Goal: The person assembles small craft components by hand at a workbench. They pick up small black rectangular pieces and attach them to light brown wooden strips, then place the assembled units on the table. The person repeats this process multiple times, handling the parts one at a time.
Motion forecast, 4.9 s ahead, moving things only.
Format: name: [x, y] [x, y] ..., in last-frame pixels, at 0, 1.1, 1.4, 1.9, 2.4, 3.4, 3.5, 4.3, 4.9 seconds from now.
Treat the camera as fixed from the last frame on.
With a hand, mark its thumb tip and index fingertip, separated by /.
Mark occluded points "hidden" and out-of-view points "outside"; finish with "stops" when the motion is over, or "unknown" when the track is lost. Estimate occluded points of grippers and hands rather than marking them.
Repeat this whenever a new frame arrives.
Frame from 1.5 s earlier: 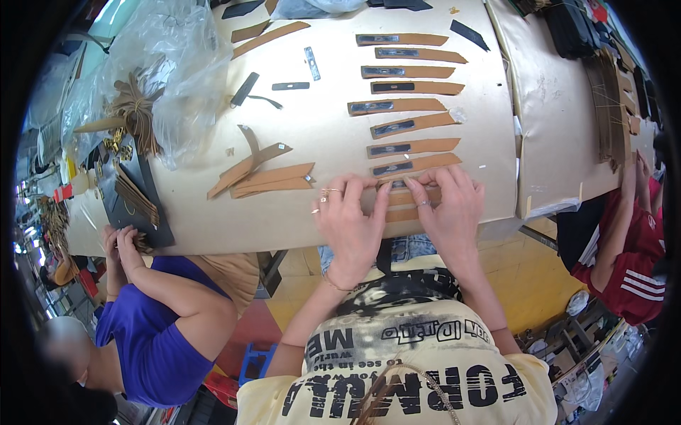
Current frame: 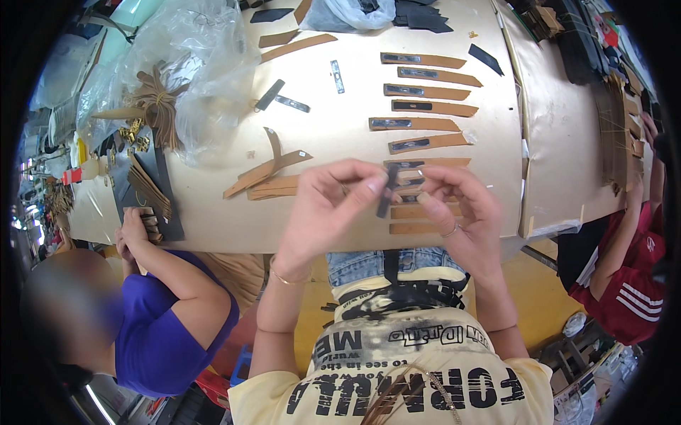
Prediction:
small black rectangular piece: [387, 191] [409, 223] [408, 213] stops
small black rectangular piece: [293, 104] [293, 104] [293, 104] [293, 104] [293, 104] [293, 104] [293, 104] [347, 176] [292, 172]
small black rectangular piece: hidden hidden hidden hidden hidden hidden hidden [368, 170] [342, 113]
left hand: [377, 181]/[388, 182] [394, 223]/[396, 217] [397, 215]/[396, 209] [398, 214]/[396, 210] [393, 215]/[396, 209] [379, 206]/[381, 188] [343, 156]/[334, 138] [335, 184]/[348, 171] [273, 183]/[280, 176]
right hand: [419, 204]/[422, 172] [422, 225]/[429, 220] [421, 216]/[429, 212] [421, 217]/[428, 212] [420, 216]/[428, 212] [456, 224]/[458, 209] [458, 216]/[460, 207] [362, 180]/[363, 152] [321, 131]/[335, 96]

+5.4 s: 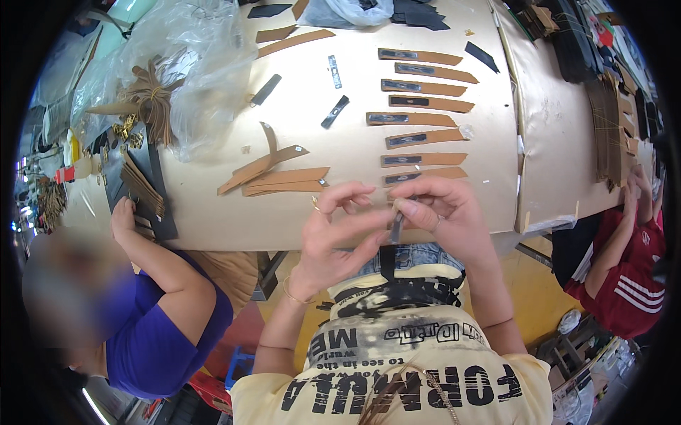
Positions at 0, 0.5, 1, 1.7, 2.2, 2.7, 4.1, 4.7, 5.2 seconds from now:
small black rectangular piece: [397, 224] [409, 246] [406, 226] [405, 224] [402, 224] [403, 222] [402, 227] stops
left hand: [377, 232]/[389, 212] [395, 252]/[397, 245] [391, 227]/[389, 223] [391, 225]/[389, 222] [385, 238]/[390, 224] [384, 243]/[394, 223] [382, 241]/[384, 230] [402, 67]/[402, 63] [391, 84]/[399, 65]
right hand: [400, 209]/[389, 189] [419, 246]/[417, 235] [418, 228]/[425, 211] [415, 228]/[425, 214] [413, 226]/[424, 218] [406, 244]/[409, 219] [436, 231]/[432, 218] [420, 86]/[422, 63] [416, 93]/[424, 67]

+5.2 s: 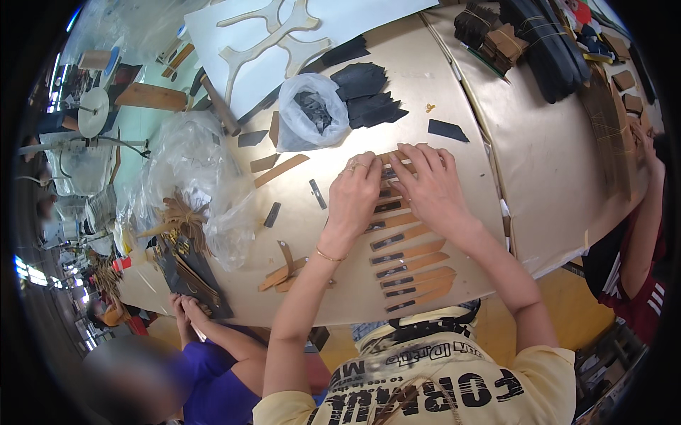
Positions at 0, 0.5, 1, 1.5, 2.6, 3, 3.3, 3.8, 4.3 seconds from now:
left hand: [373, 180]/[375, 161] [374, 177]/[376, 162] [374, 176]/[376, 159] [375, 169]/[375, 157] [333, 163]/[334, 156] [325, 150]/[330, 147] [301, 160]/[303, 160] [390, 183]/[394, 169] [386, 177]/[387, 168]
right hand: [396, 184]/[397, 157] [397, 184]/[396, 157] [397, 184]/[395, 156] [397, 183]/[396, 155] [397, 184]/[396, 155] [397, 182]/[395, 154] [399, 184]/[393, 157] [415, 188]/[411, 167] [415, 190]/[408, 168]

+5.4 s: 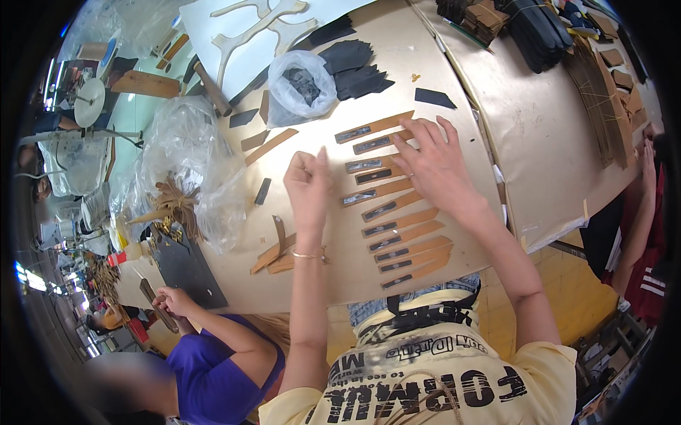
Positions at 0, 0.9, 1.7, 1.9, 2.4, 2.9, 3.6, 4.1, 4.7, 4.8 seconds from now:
left hand: [324, 153]/[320, 165] [377, 170]/[375, 162] [282, 188]/[290, 191] [330, 177]/[326, 188] [357, 158]/[354, 157] [308, 181]/[313, 206] [365, 211]/[370, 185] [353, 192]/[349, 186] [260, 221]/[271, 230] [267, 223]/[276, 240]
right hand: [400, 160]/[398, 138] [400, 183]/[397, 160] [400, 184]/[398, 161] [399, 184]/[398, 159] [398, 183]/[398, 158] [401, 184]/[397, 159] [401, 199]/[395, 183] [400, 201]/[394, 183] [402, 199]/[396, 180] [402, 194]/[394, 176]

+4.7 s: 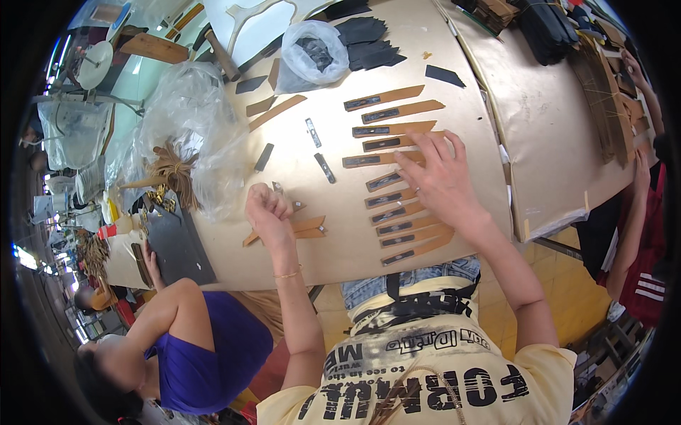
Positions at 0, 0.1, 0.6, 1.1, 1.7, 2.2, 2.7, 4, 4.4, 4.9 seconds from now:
left hand: [258, 188]/[269, 198] [266, 190]/[274, 207] [367, 172]/[370, 183] [395, 192]/[397, 171] [396, 185]/[399, 172] [393, 193]/[396, 171] [385, 185]/[387, 172] [302, 182]/[311, 181] [337, 186]/[331, 205] [389, 210]/[395, 193]
right hand: [407, 174]/[402, 154] [407, 169]/[400, 150] [424, 181]/[418, 167] [420, 183]/[416, 167] [439, 171]/[422, 167] [427, 179]/[426, 174] [431, 194]/[416, 178] [427, 192]/[408, 177] [429, 190]/[408, 175] [431, 202]/[415, 187]

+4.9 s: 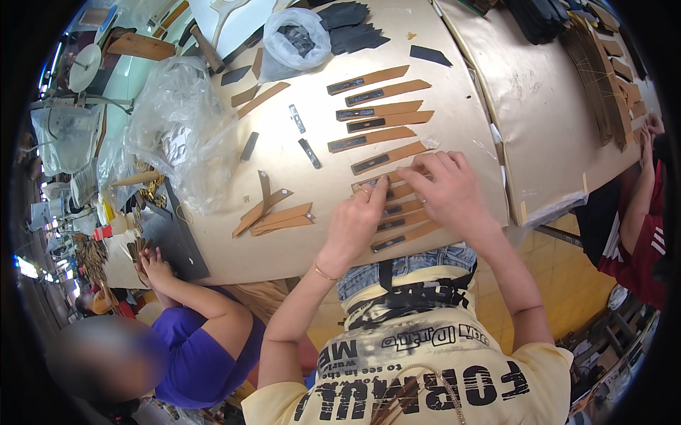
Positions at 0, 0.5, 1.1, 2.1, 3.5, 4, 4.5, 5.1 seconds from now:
left hand: [379, 196]/[384, 177] [382, 192]/[386, 175] [307, 189]/[319, 190] [386, 206]/[389, 190] [384, 213]/[379, 215] [392, 224]/[396, 203] [387, 217]/[390, 202] [303, 227]/[309, 232]
right hand: [422, 186]/[404, 170] [419, 191]/[401, 175] [419, 192]/[396, 179] [427, 194]/[412, 177] [443, 216]/[421, 194] [432, 222]/[417, 203] stops

